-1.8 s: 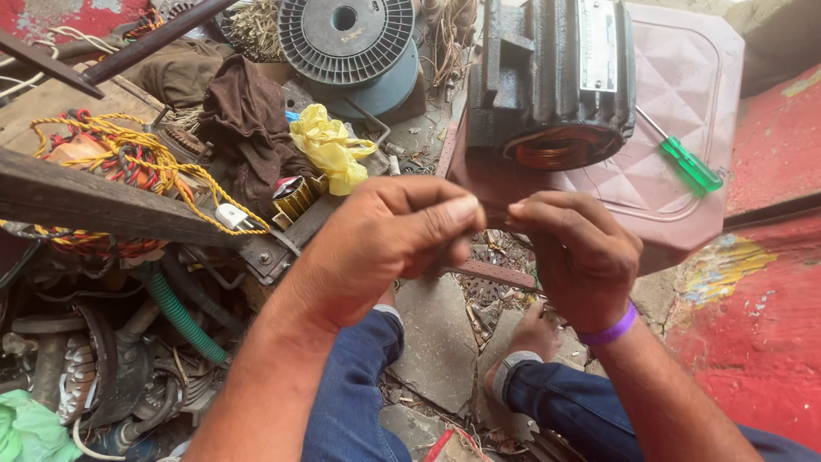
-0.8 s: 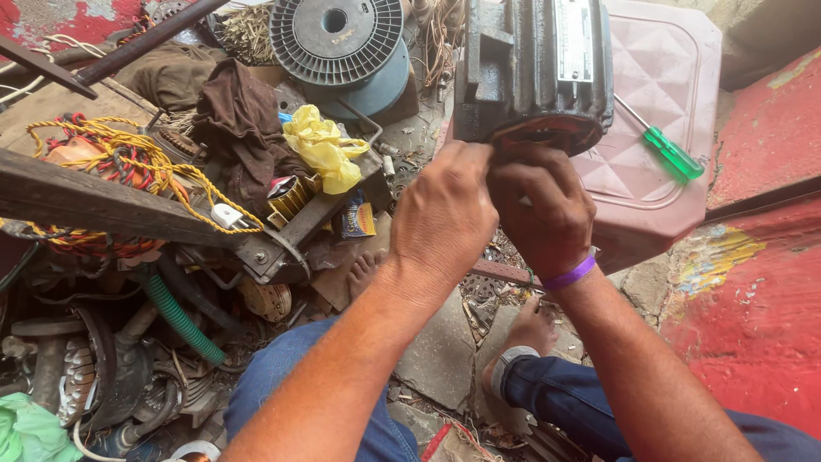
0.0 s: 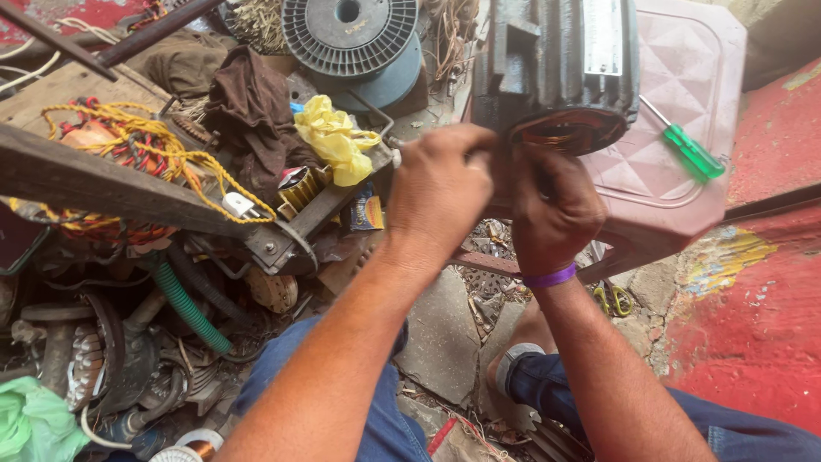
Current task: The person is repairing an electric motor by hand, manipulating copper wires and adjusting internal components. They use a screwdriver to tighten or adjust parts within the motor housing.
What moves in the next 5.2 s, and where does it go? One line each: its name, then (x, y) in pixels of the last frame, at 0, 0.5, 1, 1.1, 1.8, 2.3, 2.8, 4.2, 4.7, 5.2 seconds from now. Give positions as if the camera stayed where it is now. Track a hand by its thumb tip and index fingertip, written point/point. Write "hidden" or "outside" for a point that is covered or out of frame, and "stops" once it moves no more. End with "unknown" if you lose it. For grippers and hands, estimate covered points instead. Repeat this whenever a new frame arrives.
thin copper wire: hidden hidden hidden hidden (592, 227) (585, 214) hidden (573, 169) (595, 232) (614, 292)
left hand: (480, 152)/(492, 140) (484, 175)/(490, 150) (496, 182)/(482, 171) (508, 200)/(487, 190) (602, 273)/(592, 288) (555, 233)/(549, 235) (569, 234)/(562, 234) (497, 117)/(515, 153) (521, 238)/(516, 241) (582, 273)/(587, 267)
right hand: (521, 158)/(528, 151) (508, 158)/(517, 146) (538, 177)/(565, 179) (570, 199)/(594, 190) (640, 258)/(633, 205) (651, 243)/(674, 208) (608, 256)/(609, 209) (753, 261)/(725, 244) (733, 313)/(716, 311) (671, 306)/(655, 302)

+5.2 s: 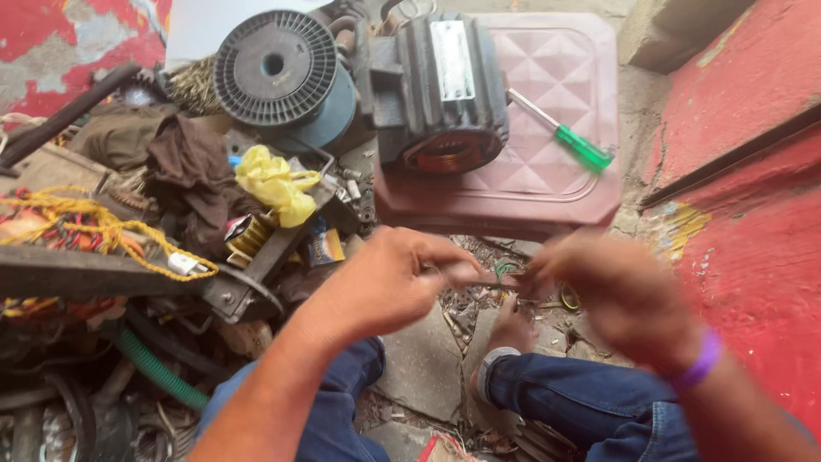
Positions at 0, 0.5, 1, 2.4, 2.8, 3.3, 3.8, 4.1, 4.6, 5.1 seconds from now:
green-handled screwdriver: (564, 133) (564, 133) (564, 133) (564, 133) (564, 133) (564, 133) (564, 133) (564, 133) (564, 133) (573, 151)
thin copper wire: (503, 284) (479, 254) (456, 226) hidden hidden hidden hidden hidden hidden hidden
left hand: (469, 274)/(479, 267) (470, 210)/(485, 212) (458, 206)/(449, 203) (463, 178)/(463, 171) (475, 171)/(476, 160) (477, 184)/(486, 165) (470, 185)/(469, 179) (468, 203)/(471, 194) (454, 192)/(461, 186) (388, 129)/(344, 100)
right hand: (552, 284)/(537, 284) (511, 253)/(507, 251) (471, 243)/(461, 232) (496, 179)/(489, 175) (494, 179)/(488, 168) (482, 191)/(486, 173) (488, 176)/(499, 165) (486, 175)/(499, 165) (537, 177)/(535, 161) (593, 175)/(591, 148)

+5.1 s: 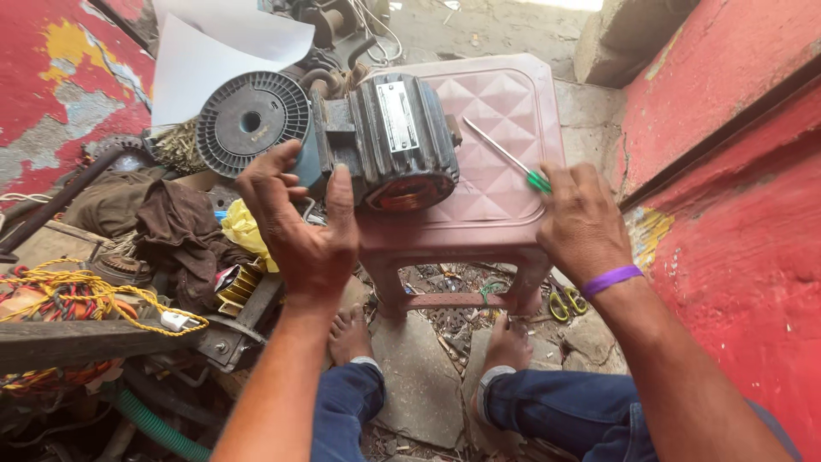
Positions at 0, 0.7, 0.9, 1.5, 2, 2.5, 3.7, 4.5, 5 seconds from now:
dark ribbed motor housing: (393, 141) (386, 152) (395, 146) (395, 135) (380, 125) (381, 114) (419, 146) (411, 130) (415, 120)
green-handled screwdriver: (530, 175) (467, 102) (478, 98) (543, 184) (529, 172) (458, 171) (575, 151) (499, 172) hidden
left hand: (343, 175)/(301, 152) (336, 134)/(308, 82) (340, 125)/(311, 80) (346, 126)/(290, 108) (312, 91)/(292, 86) (320, 72)/(314, 71) (464, 230)/(349, 178) (450, 235)/(445, 227) (435, 203)/(431, 167)
right hand: (550, 196)/(545, 170) (443, 141)/(450, 127) (448, 126)/(456, 118) (501, 205)/(516, 224) (489, 205)/(498, 207) (443, 200)/(448, 167) (516, 196)/(534, 173) (486, 197)/(520, 181) (468, 206)/(434, 178)

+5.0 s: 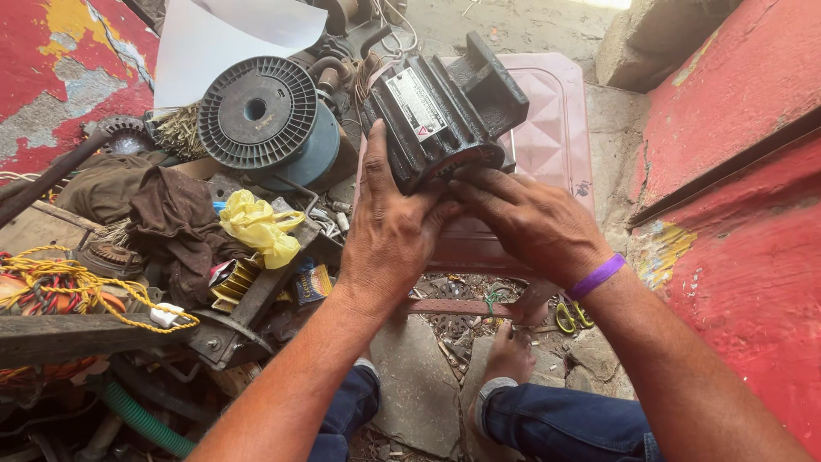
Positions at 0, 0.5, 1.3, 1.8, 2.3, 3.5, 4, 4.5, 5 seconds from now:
dark ribbed motor housing: (439, 118) (445, 125) (447, 121) (437, 132) (449, 158) (452, 162) (447, 168) stops
left hand: (456, 211)/(454, 171) (412, 209)/(427, 209) (408, 205)/(421, 204) (423, 197)/(412, 185) (428, 148)/(436, 134) unknown
right hand: (491, 215)/(456, 184) (478, 226)/(451, 209) (466, 226)/(452, 204) (489, 197)/(495, 194) (487, 174)/(491, 169) (499, 161)/(486, 162) (483, 167)/(473, 163) (500, 160)/(497, 165) (497, 161)/(491, 161)

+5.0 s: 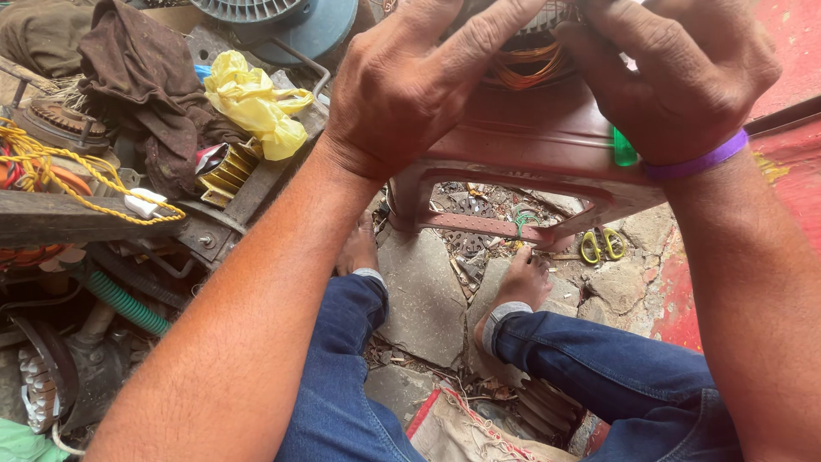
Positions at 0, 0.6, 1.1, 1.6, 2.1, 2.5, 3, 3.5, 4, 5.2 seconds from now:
dark ribbed motor housing: (534, 36) (531, 36) (531, 34) (527, 31) (526, 32) (517, 33) (512, 18) (527, 24) (511, 22) outside
left hand: (467, 48)/(522, 1) (504, 29)/outside (527, 6)/outside (488, 17)/outside (469, 29)/outside (469, 30)/outside (467, 30)/outside (494, 14)/outside (466, 15)/(463, 13) (467, 56)/(492, 43)
right hand: (604, 40)/(603, 33) (602, 15)/(599, 32) (609, 20)/(597, 26) (608, 34)/(590, 30) (612, 34)/(583, 15) (598, 44)/(559, 21) (579, 27)/(561, 24) (604, 27)/outside (597, 21)/(578, 8) (552, 66)/(547, 36)

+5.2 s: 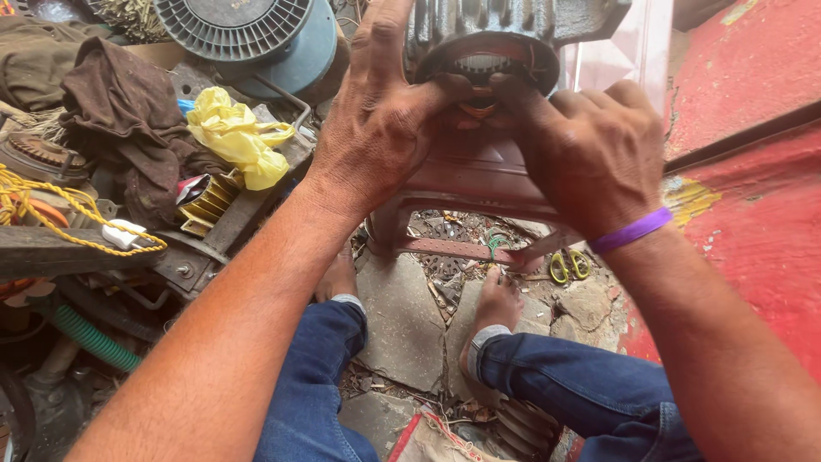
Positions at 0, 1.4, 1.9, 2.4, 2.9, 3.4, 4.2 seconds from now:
left hand: (435, 101)/(457, 91) (448, 76)/(450, 75) (451, 62)/(438, 70) (462, 117)/(457, 84) (458, 118)/(458, 77) (458, 114)/(450, 77) (448, 104)/(455, 92)
right hand: (511, 112)/(504, 87) (510, 164)/(509, 128) (491, 157)/(483, 120) (500, 125)/(501, 99) (511, 125)/(508, 103) (507, 108)/(508, 100) (502, 109)/(504, 109)

